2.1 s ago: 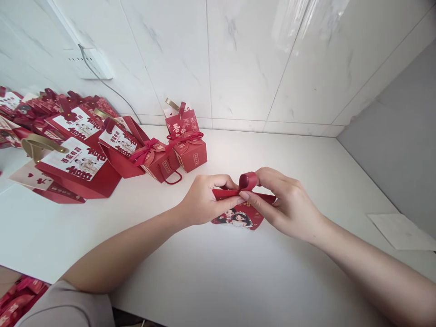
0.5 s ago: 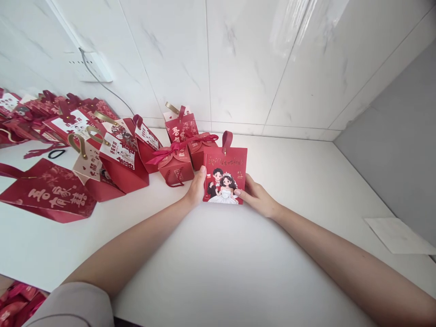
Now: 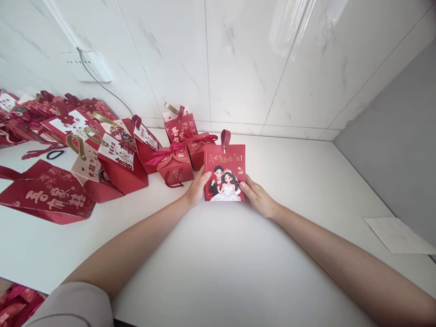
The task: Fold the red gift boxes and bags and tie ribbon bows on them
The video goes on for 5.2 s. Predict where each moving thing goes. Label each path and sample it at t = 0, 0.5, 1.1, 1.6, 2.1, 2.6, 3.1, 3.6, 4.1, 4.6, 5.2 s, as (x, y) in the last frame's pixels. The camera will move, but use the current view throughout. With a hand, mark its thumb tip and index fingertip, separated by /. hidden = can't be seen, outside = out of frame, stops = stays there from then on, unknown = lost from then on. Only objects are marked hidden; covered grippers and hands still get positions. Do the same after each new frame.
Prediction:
red gift box with bride and groom cartoon: (225, 174) (226, 173) (225, 173) (228, 169) (227, 172) (228, 165) (228, 164) (228, 163) (230, 171) (231, 179) (229, 177)
left hand: (213, 174)/(216, 163) (218, 185)/(218, 167) (209, 174)/(216, 163) (220, 177)/(209, 154) (232, 194)/(227, 163) (222, 180)/(221, 161) (219, 177)/(222, 162) (219, 178)/(220, 160) (219, 179)/(227, 168) (226, 190)/(225, 177) (229, 193)/(221, 200)
right hand: (241, 183)/(232, 169) (240, 183)/(232, 172) (240, 183)/(233, 172) (241, 183)/(241, 162) (233, 193)/(236, 167) (239, 188)/(238, 165) (237, 189)/(236, 167) (238, 189)/(235, 169) (240, 186)/(243, 162) (237, 195)/(241, 164) (238, 188)/(243, 192)

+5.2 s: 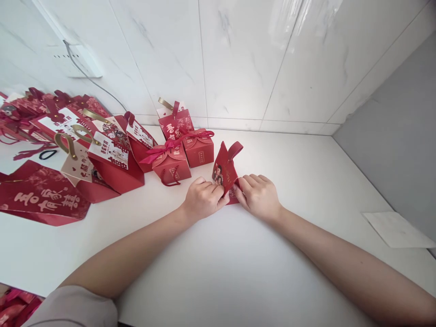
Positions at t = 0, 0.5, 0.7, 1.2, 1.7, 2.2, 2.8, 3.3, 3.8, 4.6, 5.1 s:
red gift box with bride and groom cartoon: (225, 174) (224, 170) (226, 171) (239, 161) (230, 170) (227, 168) stops
left hand: (226, 191)/(219, 199) (221, 194)/(212, 203) (220, 194)/(210, 203) (218, 183)/(215, 181) (214, 177)/(216, 182) (211, 171)/(212, 179) (216, 176)/(216, 180) (213, 169)/(211, 182) stops
right hand: (235, 186)/(240, 190) (235, 188)/(239, 193) (234, 193)/(242, 200) (252, 169)/(257, 158) (249, 172)/(250, 180) (244, 175)/(243, 183) (248, 172)/(255, 185) (243, 176)/(244, 187) stops

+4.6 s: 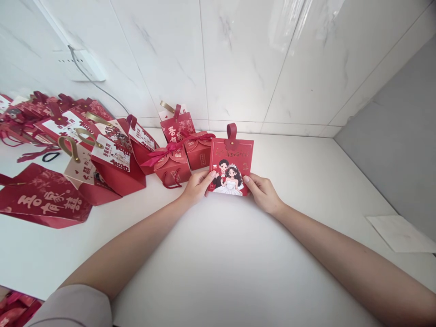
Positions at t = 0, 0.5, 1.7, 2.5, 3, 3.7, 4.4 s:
left hand: (215, 172)/(214, 184) (215, 172)/(214, 185) (211, 179)/(214, 183) (222, 182)/(219, 161) (220, 184)/(219, 165) (221, 185)/(220, 169) (220, 183)/(223, 164)
right hand: (244, 178)/(242, 188) (245, 179)/(243, 188) (254, 173)/(255, 186) (239, 182)/(243, 160) (245, 178)/(245, 162) (244, 182)/(245, 165) (237, 203)/(225, 195)

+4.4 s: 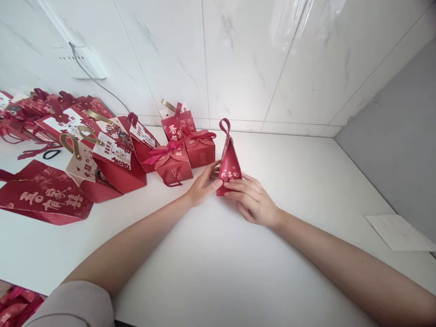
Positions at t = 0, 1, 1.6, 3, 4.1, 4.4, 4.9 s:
red gift box with bride and groom cartoon: (230, 167) (233, 171) (228, 187) (224, 201) (229, 202) stops
left hand: (221, 181)/(224, 163) (207, 168)/(211, 157) (220, 186)/(217, 168) (232, 181)/(231, 175) (232, 182)/(215, 190) (231, 184)/(214, 191) (231, 185)/(220, 190)
right hand: (237, 201)/(226, 193) (250, 172)/(252, 161) (252, 176)/(249, 160) (240, 175)/(229, 177) (241, 162)/(227, 165) stops

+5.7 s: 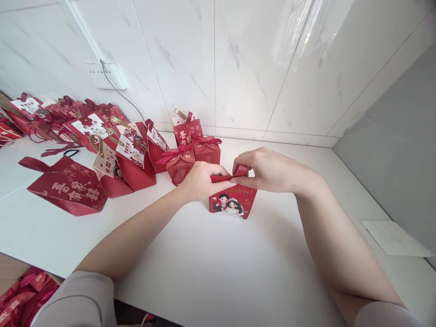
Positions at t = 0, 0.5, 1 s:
left hand: (235, 183)/(232, 183) (232, 184)/(231, 180) (226, 178)/(231, 176)
right hand: (239, 179)/(244, 182) (236, 172)/(240, 176) (239, 167)/(234, 166)

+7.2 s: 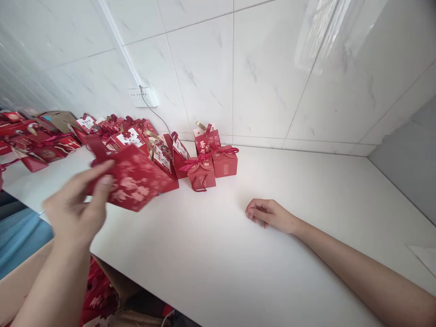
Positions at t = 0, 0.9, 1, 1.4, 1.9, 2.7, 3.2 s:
red floral gift box with large Chinese characters: (129, 178) (245, 183) (245, 183) (247, 185) (243, 189) (245, 191) (247, 193)
left hand: (109, 182)/(98, 163) (233, 173)/(239, 172) (234, 174)/(235, 167) (236, 181)/(231, 162) (238, 178)/(239, 171) (242, 178)/(240, 183) (250, 182)/(248, 181)
right hand: (250, 210)/(250, 217) (266, 186)/(270, 169) (271, 181)/(274, 166) (258, 163)/(249, 157) (252, 180)/(247, 171) (248, 183)/(254, 174) (253, 180)/(255, 181)

